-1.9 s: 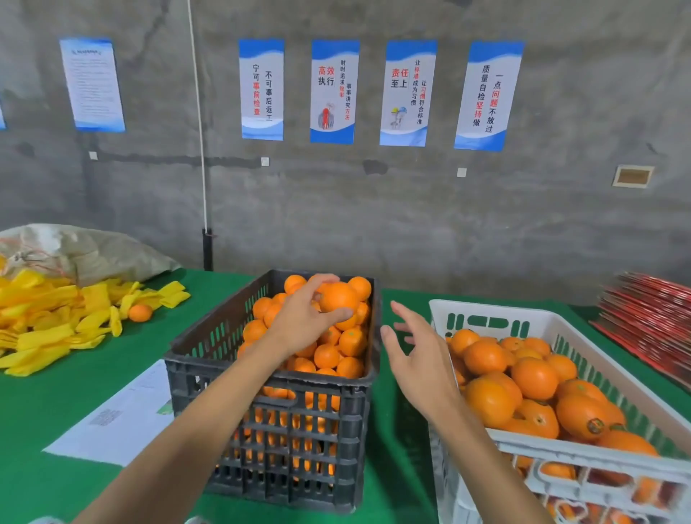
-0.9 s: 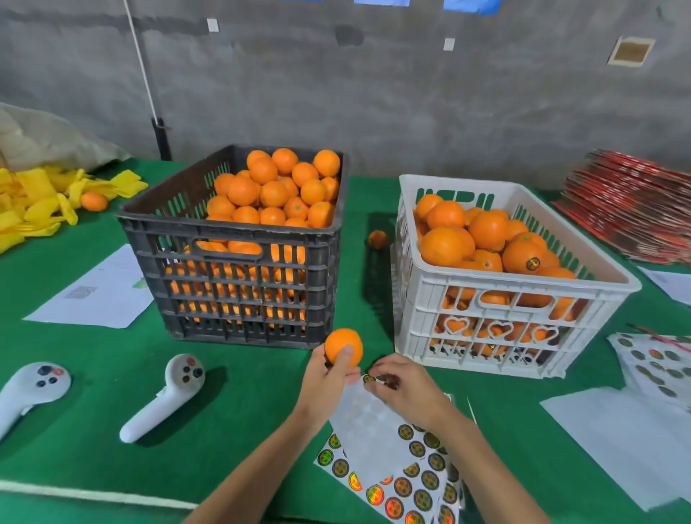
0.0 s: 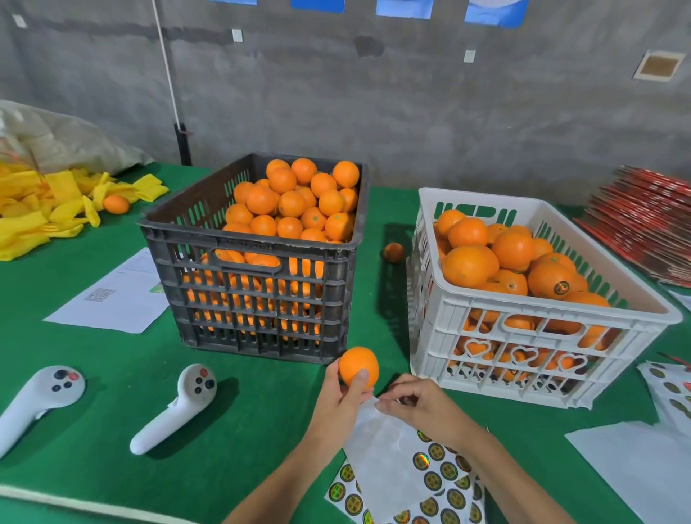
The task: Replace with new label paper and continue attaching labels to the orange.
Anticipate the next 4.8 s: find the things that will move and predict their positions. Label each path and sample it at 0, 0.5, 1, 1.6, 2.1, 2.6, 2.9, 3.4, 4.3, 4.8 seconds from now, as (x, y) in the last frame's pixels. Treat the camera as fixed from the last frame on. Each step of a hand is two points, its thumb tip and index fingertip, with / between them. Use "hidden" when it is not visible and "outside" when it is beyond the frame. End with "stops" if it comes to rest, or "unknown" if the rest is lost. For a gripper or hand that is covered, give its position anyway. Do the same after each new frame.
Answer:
orange: (358, 367) (357, 367) (379, 315) (513, 203) hidden hidden hidden hidden hidden hidden
orange: (261, 199) (261, 199) (261, 199) (261, 199) (261, 199) (250, 188) (316, 151) (399, 286) (365, 383) (363, 377)
partly used sheet of round stickers: (393, 456) (394, 452) (400, 433) (400, 433) (400, 433) (400, 433) (400, 433) (400, 433) (399, 462) (397, 473)
left hand: (366, 370)/(354, 356) (364, 368)/(353, 356) (386, 319)/(380, 304) (458, 208)/(450, 203) (330, 174)/(330, 165) (272, 202)/(275, 188) (330, 166)/(323, 132) (411, 286)/(399, 258) (365, 371)/(358, 360) (359, 370)/(357, 353)
right hand: (377, 404)/(375, 403) (383, 392)/(383, 401) (407, 313)/(399, 306) (504, 214)/(522, 188) (394, 187)/(399, 168) (367, 192)/(372, 175) (362, 181)/(367, 158) (423, 292)/(417, 266) (391, 397)/(392, 402) (383, 433)/(392, 405)

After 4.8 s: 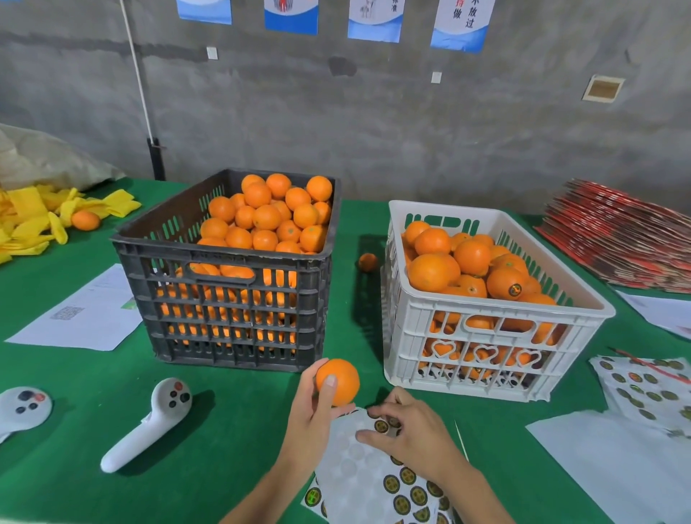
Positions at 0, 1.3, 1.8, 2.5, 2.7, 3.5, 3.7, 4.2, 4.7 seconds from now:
orange: (337, 381) (345, 392) (360, 315) (457, 219) (463, 225) (486, 247) stops
orange: (318, 188) (318, 188) (318, 188) (318, 188) (318, 188) (324, 184) (336, 168) (358, 242) (357, 386)
partly used sheet of round stickers: (367, 467) (369, 448) stops
left hand: (332, 375)/(331, 359) (341, 381)/(339, 368) (359, 306)/(360, 295) (349, 187)/(345, 181) (323, 186)/(322, 174) (328, 189)/(326, 167) (342, 177)/(338, 148) (366, 262)/(356, 213) (367, 399)/(346, 368)
right hand: (357, 434)/(366, 408) (379, 381)/(378, 391) (374, 316)/(376, 296) (462, 214)/(473, 193) (428, 196)/(437, 173) (409, 183)/(418, 165) (408, 176)/(417, 157) (385, 257)/(385, 227) (376, 412)/(372, 381)

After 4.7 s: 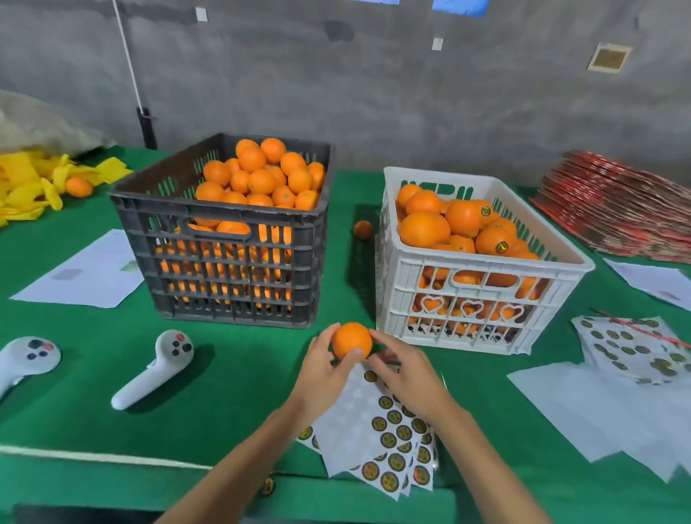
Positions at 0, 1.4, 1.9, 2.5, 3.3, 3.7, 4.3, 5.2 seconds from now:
orange: (351, 341) (352, 249) (432, 175) (465, 193) stops
orange: hidden hidden hidden (315, 159) (312, 143) (339, 213) (350, 340) (342, 339)
partly used sheet of round stickers: (362, 421) (362, 421) (362, 421) (362, 421) (362, 421) (362, 421) (359, 405) (364, 401)
left hand: (359, 348)/(340, 322) (361, 249)/(339, 228) (422, 155)/(409, 143) (314, 166)/(315, 145) (316, 157)/(320, 125) (349, 226)/(337, 189) (362, 340)/(343, 321) (350, 339)/(337, 322)
right hand: (367, 358)/(363, 332) (369, 249)/(372, 226) (435, 162)/(454, 134) (346, 155)/(350, 122) (330, 154)/(336, 119) (344, 233)/(353, 193) (369, 373)/(374, 353) (365, 358)/(377, 363)

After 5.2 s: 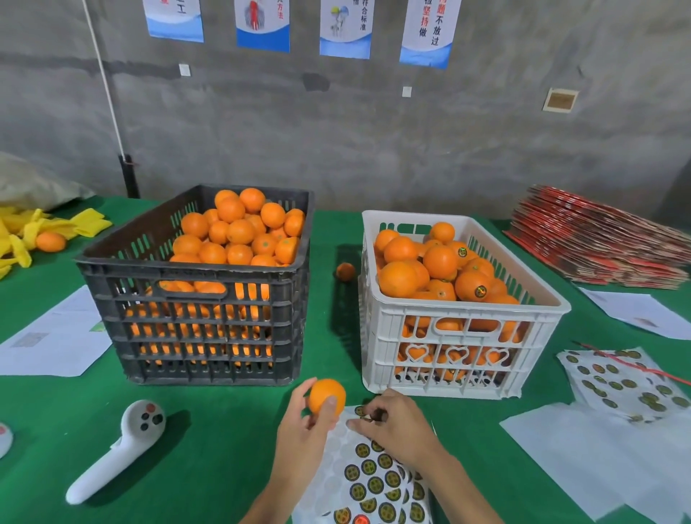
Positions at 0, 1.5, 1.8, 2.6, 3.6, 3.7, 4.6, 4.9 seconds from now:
orange: (326, 398) (333, 281) (386, 216) hidden hidden hidden hidden hidden
orange: hidden hidden hidden hidden (328, 309) (331, 342) (326, 395) (324, 397)
partly used sheet of round stickers: (351, 470) (316, 448) (316, 448) (316, 448) (316, 448) (316, 448) (333, 470) (332, 472)
left hand: (334, 397)/(320, 378) (343, 280)/(324, 268) (360, 223)/(345, 204) (251, 242)/(255, 221) (341, 318)/(337, 283) (346, 350)/(340, 314) (323, 385)/(324, 370) (321, 387)/(322, 371)
right hand: (351, 416)/(365, 420) (331, 306)/(347, 265) (381, 227)/(399, 198) (322, 203)/(325, 187) (341, 328)/(345, 307) (345, 360)/(347, 338) (352, 412)/(358, 412) (358, 408)/(357, 410)

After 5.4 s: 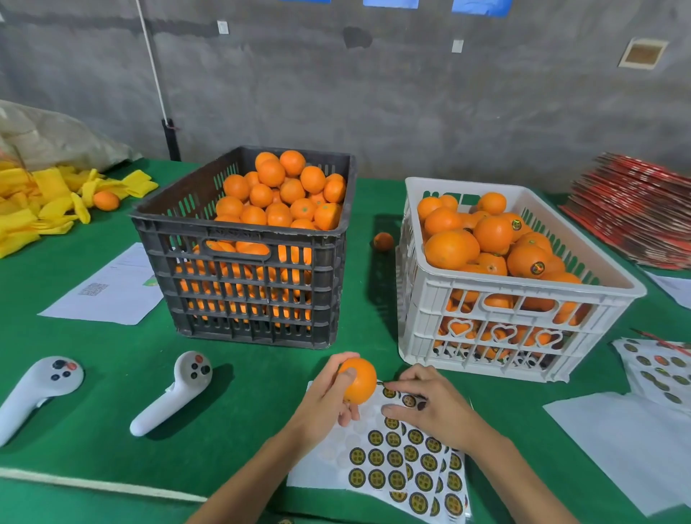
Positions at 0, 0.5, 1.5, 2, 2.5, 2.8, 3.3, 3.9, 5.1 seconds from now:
orange: (356, 380) (356, 384) (358, 385) (357, 386) (356, 333) (394, 233) (447, 187) hidden hidden
partly used sheet of round stickers: (354, 445) (351, 444) (349, 442) (350, 444) (349, 423) stops
left hand: (349, 368)/(359, 356) (348, 372)/(361, 361) (351, 374)/(361, 359) (349, 375)/(362, 361) (351, 321)/(366, 311) (399, 218)/(386, 200) (372, 169)/(374, 173) (293, 182)/(298, 148) (322, 152)/(334, 105)
right hand: (385, 410)/(382, 382) (386, 401)/(382, 395) (380, 403)/(382, 392) (386, 391)/(388, 399) (377, 332)/(369, 319) (384, 257)/(403, 213) (441, 181)/(444, 161) (341, 164)/(346, 146) (326, 137)/(338, 100)

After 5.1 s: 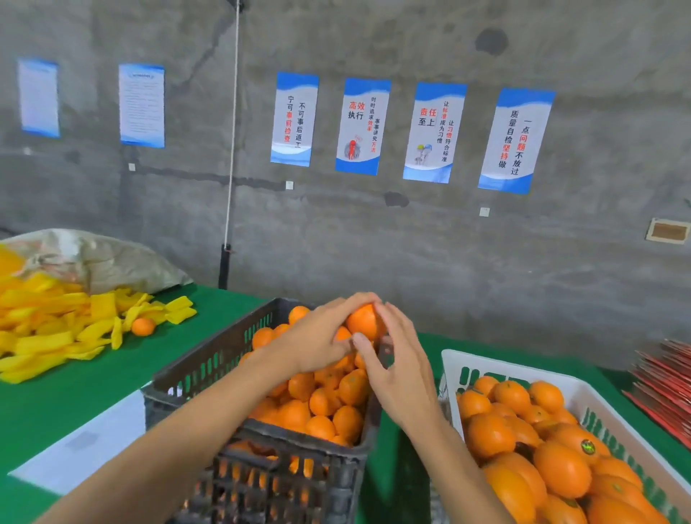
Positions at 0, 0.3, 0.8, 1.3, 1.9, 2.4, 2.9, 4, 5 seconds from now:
orange: (366, 322) (379, 399) outside outside outside outside outside (508, 446) (526, 445)
orange: (339, 342) (339, 437) outside outside outside outside outside hidden outside
left hand: (354, 341)/(372, 297) (369, 421)/(391, 354) outside outside outside outside outside outside outside
right hand: (360, 336)/(377, 300) (372, 415)/(401, 367) outside outside outside outside outside (489, 457)/(527, 413) outside

